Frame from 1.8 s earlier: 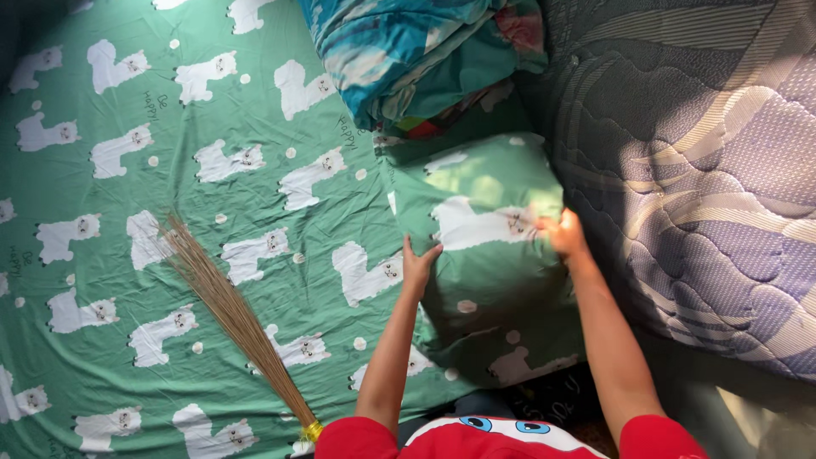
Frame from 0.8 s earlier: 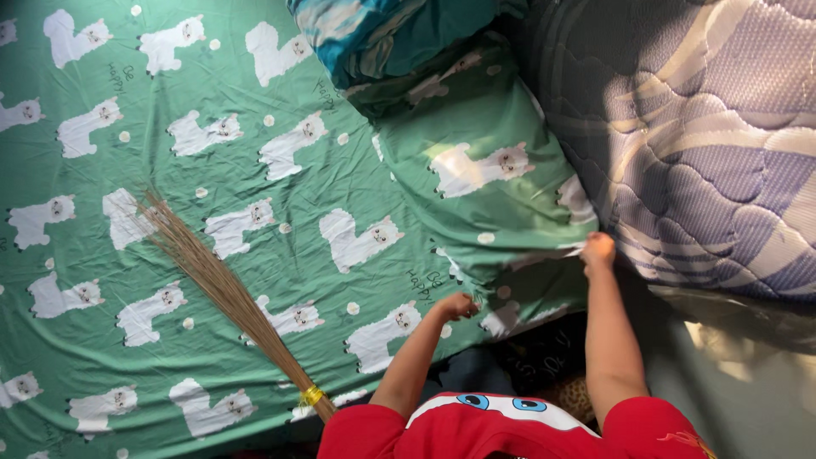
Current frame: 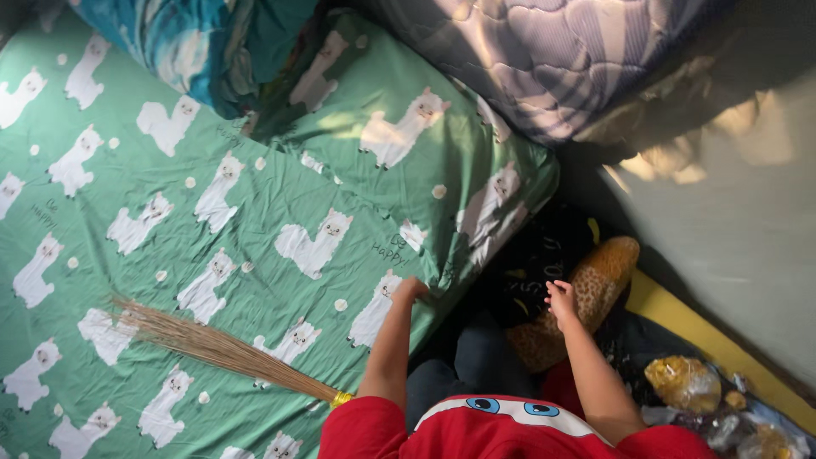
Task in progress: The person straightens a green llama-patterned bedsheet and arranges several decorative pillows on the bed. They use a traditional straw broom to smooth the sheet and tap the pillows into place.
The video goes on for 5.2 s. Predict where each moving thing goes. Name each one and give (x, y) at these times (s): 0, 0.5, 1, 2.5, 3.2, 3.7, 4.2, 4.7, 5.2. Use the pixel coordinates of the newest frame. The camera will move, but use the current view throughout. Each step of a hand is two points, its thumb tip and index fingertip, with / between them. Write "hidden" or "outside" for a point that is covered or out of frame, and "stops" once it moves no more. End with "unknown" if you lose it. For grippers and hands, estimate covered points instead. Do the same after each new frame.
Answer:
left hand: (429, 296)/(424, 297) (502, 278)/(502, 263) (580, 341)/(587, 327) outside outside outside outside outside outside
right hand: (544, 276)/(552, 276) (585, 392)/(589, 394) outside outside outside outside outside outside (482, 441)/(482, 435)

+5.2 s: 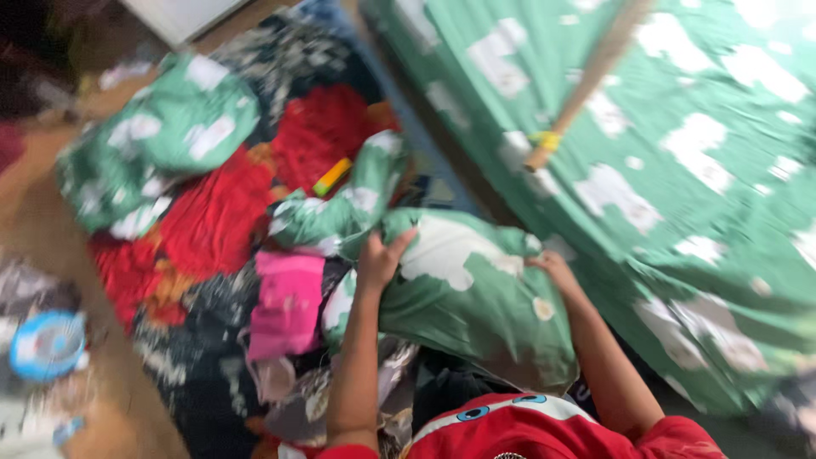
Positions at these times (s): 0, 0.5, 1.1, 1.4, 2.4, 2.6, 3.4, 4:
green llama-print pillow: (465, 293) (741, 176) (706, 175) stops
straw broom with yellow binding: (599, 64) (599, 64) (591, 64) (622, 50) outside (768, 219) outside outside
left hand: (414, 234)/(403, 229) (656, 156)/(621, 134) (559, 166)/(532, 152) (582, 171)/(563, 163) (594, 199)/(583, 176) (595, 189)/(579, 163) (624, 180)/(587, 151) (630, 161)/(615, 161)
right hand: (526, 261)/(522, 262) (797, 242)/outside (620, 271)/(629, 266) (652, 223)/(654, 221) (796, 293)/(804, 303) (679, 277)/(707, 283) (733, 300)/(756, 313) (758, 281)/(757, 289)

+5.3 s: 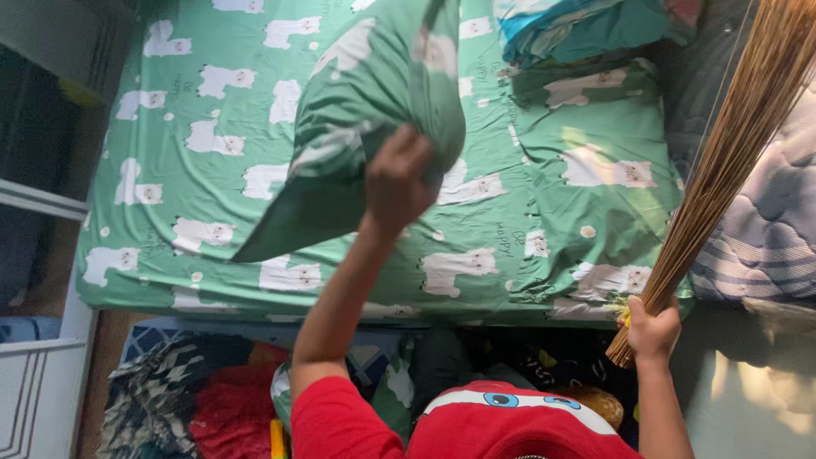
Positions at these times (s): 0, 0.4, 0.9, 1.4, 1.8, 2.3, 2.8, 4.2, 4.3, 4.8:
green llama-print pillow: (370, 115) (393, 212) (393, 212) (393, 212) (385, 211) (328, 147) (355, 115) (621, 146) (624, 147) (629, 148)
straw broom with yellow binding: (720, 159) (597, 140) (403, 159) (486, 148) (482, 202) (475, 156) (475, 156) (475, 156) (475, 156) (452, 169)
left hand: (433, 169)/(424, 154) (395, 330)/(395, 318) (356, 306)/(342, 283) (390, 298)/(401, 273) (383, 269)/(387, 249) (256, 109)/(257, 81) (246, 128)/(247, 105) (569, 252)/(552, 254) (562, 260)/(552, 268) (447, 280)/(442, 275)
right hand: (630, 295)/(645, 289) (550, 231)/(551, 227) (483, 275)/(493, 273) (506, 265)/(520, 265) (494, 312)/(512, 318) (470, 260)/(483, 257) (453, 213)/(424, 193) (689, 211)/(724, 207) (696, 220)/(721, 219) (591, 240)/(630, 204)

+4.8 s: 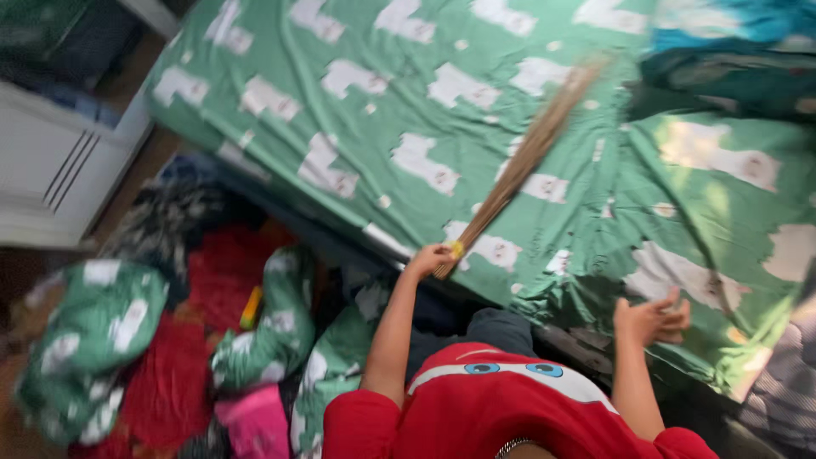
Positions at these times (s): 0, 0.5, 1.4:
straw broom with yellow binding: (525, 159) (480, 203) (469, 224)
left hand: (463, 259)/(460, 253) (286, 436)/(289, 429) (364, 442)/(368, 435)
right hand: (618, 296)/(679, 282) (381, 293)/(367, 256) (392, 251)/(408, 235)

